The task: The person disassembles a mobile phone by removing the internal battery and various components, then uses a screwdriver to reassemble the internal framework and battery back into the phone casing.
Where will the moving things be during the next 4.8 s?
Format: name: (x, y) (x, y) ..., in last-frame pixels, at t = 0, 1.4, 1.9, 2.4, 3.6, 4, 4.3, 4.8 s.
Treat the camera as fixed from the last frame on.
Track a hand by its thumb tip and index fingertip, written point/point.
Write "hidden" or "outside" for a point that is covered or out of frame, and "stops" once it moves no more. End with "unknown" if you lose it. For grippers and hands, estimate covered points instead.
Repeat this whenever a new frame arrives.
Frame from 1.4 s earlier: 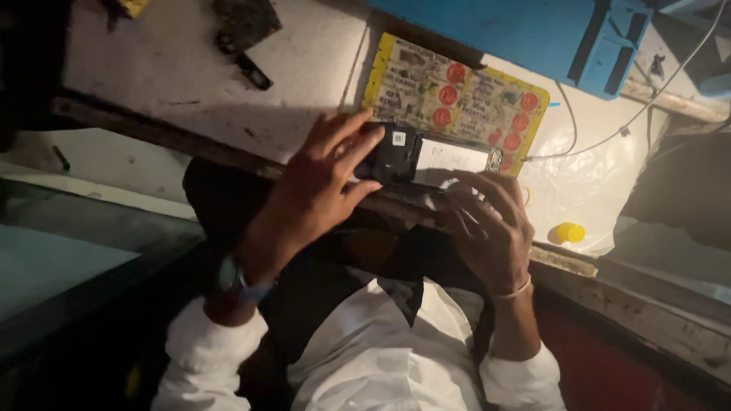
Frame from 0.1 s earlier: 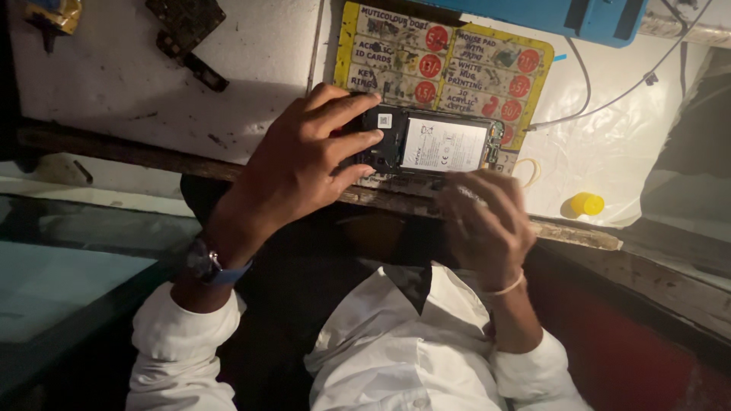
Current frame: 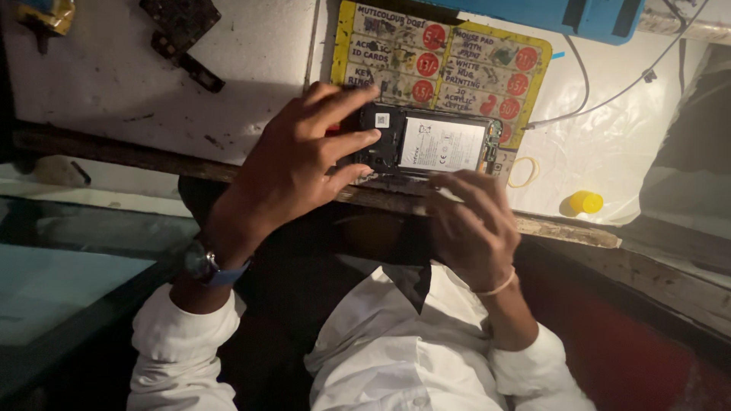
opened black phone with white battery: (427, 142) (408, 137) stops
small black plastic cover strip: (202, 73) (189, 73) (150, 65) (121, 55) (492, 169) (481, 148) (476, 154) (482, 139)
dark circuit board: (180, 19) (180, 19) (161, 9) (166, 14) stops
left hand: (367, 177)/(377, 136) (206, 94)/(186, 88) (161, 84)/(149, 89) (124, 76)/(98, 57) (433, 208)/(436, 199) (440, 178)/(448, 167) (463, 182)/(470, 144) (460, 186)/(468, 156)
right hand: (433, 203)/(429, 196) (436, 207)/(435, 201) (448, 214)/(454, 211) (432, 214)/(436, 211) (526, 165)/(534, 147) (504, 144)/(505, 121) (501, 144)/(501, 120) (490, 151)/(504, 111)

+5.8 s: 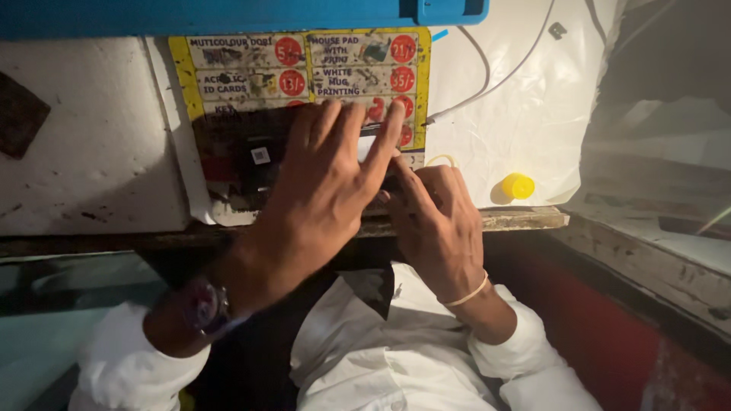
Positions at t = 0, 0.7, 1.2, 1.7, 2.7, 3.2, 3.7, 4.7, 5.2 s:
opened black phone with white battery: (322, 162) (326, 160) (331, 179) (320, 182) (319, 182) (327, 168) (343, 177) (322, 178) (319, 168)
small black plastic cover strip: (390, 141) (397, 143) (391, 167) (375, 177) (370, 178) (397, 148) (412, 151) (367, 147) (356, 128)
left hand: (356, 170)/(388, 104) (398, 154)/(397, 118) (385, 169)/(381, 142) (353, 175)/(362, 141) (347, 152)/(356, 138) (303, 161)/(303, 122) (285, 207)/(275, 167) (277, 179)/(269, 156) (283, 229)/(252, 163)
right hand: (390, 199)/(393, 151) (392, 190)/(397, 148) (400, 194)/(412, 158) (383, 195)/(393, 173) (389, 206)/(396, 182) (404, 186)/(406, 169) (419, 179)/(416, 165) (318, 207)/(308, 204) (329, 176)/(329, 176)

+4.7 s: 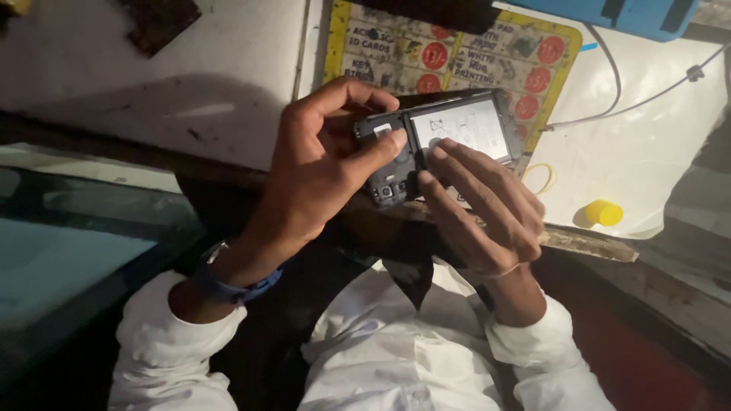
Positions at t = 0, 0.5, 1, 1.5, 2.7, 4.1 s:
opened black phone with white battery: (440, 146) (449, 132) (456, 129) (461, 112) (490, 148) (416, 128)
small black plastic cover strip: (509, 123) (512, 99) (523, 96) (527, 87) (520, 90) (486, 118)
left hand: (401, 135)/(395, 111) (403, 185)/(396, 109) (430, 191)/(443, 178) (442, 189)/(458, 173) (441, 177)/(450, 150) (369, 148)/(360, 154)
right hand: (428, 175)/(427, 167) (454, 145)/(460, 144) (459, 163)/(472, 147) (443, 163)/(459, 142) (509, 188)/(522, 184) (393, 186)/(392, 169)

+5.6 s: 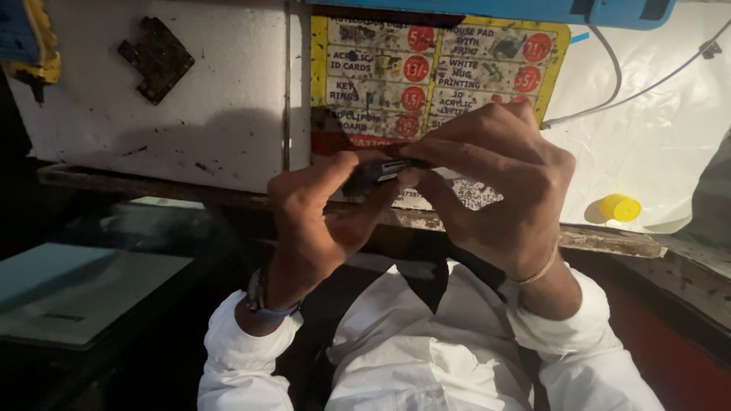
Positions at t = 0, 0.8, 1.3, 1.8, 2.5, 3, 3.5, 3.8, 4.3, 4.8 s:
opened black phone with white battery: (428, 167) (416, 150) (430, 162) (440, 169) (444, 149) (449, 146) (457, 139) (463, 138) (468, 132) (464, 131)
small black plastic cover strip: hidden hidden (511, 152) (514, 162) (522, 134) (526, 127) (531, 123) (538, 124) (541, 113) (539, 117)
left hand: (402, 183)/(390, 159) (371, 144)/(358, 153) (374, 147)/(374, 147) (377, 153)/(378, 120) (388, 206)/(394, 192) (400, 205)/(405, 191) (412, 202)/(426, 203) (421, 215)/(430, 201) (426, 215)/(444, 203) (427, 215)/(434, 201)
right hand: (407, 171)/(415, 142) (437, 195)/(440, 137) (403, 204)/(410, 186) (405, 209)/(408, 198) (426, 183)/(434, 167) (428, 183)/(442, 173) (432, 194)/(440, 177) (446, 189)/(457, 178) (449, 184)/(457, 178) (452, 182)/(470, 170)

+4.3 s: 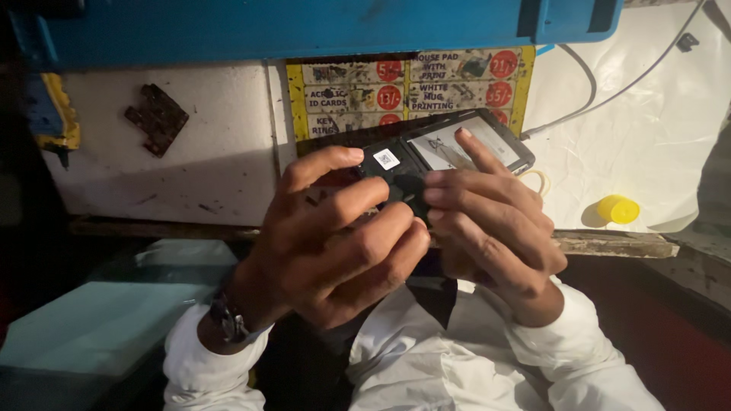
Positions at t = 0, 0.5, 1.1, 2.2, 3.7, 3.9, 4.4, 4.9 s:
opened black phone with white battery: (440, 163) (437, 161) (448, 172) (435, 171) (409, 152) (412, 153) (408, 144) (401, 154)
left hand: (408, 248)/(423, 237) (411, 247)/(415, 233) (419, 266)/(437, 249) (373, 209)/(375, 192) (343, 152)/(328, 136) (343, 151)/(327, 127) (365, 184)/(377, 165) (367, 191)/(370, 168)
right hand: (429, 215)/(435, 209) (431, 213)/(448, 198) (451, 213)/(465, 196) (400, 233)/(408, 219) (434, 195)/(420, 148) (432, 195)/(421, 149) (446, 192)/(441, 159) (443, 195)/(439, 167)

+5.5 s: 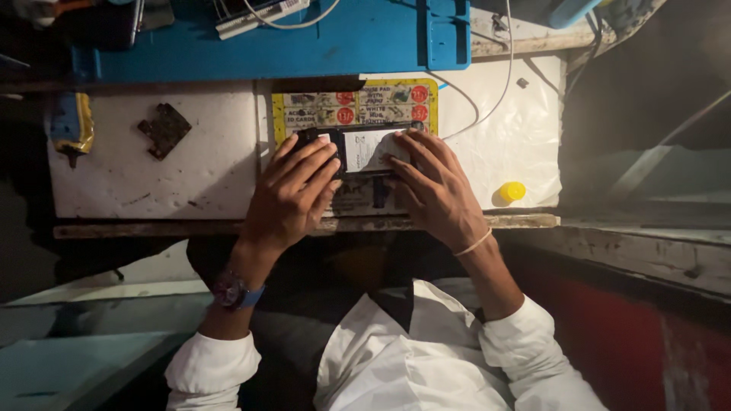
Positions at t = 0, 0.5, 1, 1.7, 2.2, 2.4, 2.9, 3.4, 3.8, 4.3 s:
dark blue smartphone with flashlight: hidden hidden hidden outside outside outside (504, 179) (239, 212) (91, 270) (193, 220)
left hand: (337, 181)/(338, 162) (339, 182)/(336, 160) (341, 184)/(338, 161) (350, 180)/(336, 145) (457, 219)/(449, 160) (546, 250)/(555, 169) (521, 236)/(516, 206) (228, 281)/(259, 198) (94, 303)/(206, 254) (191, 282)/(259, 223)
right hand: (394, 185)/(388, 155) (392, 182)/(386, 154) (392, 182)/(386, 155) outside outside (706, 132)/(726, 124) (567, 229)/(581, 224) (415, 229)/(421, 224) (348, 285)/(352, 277) (380, 287)/(383, 281)

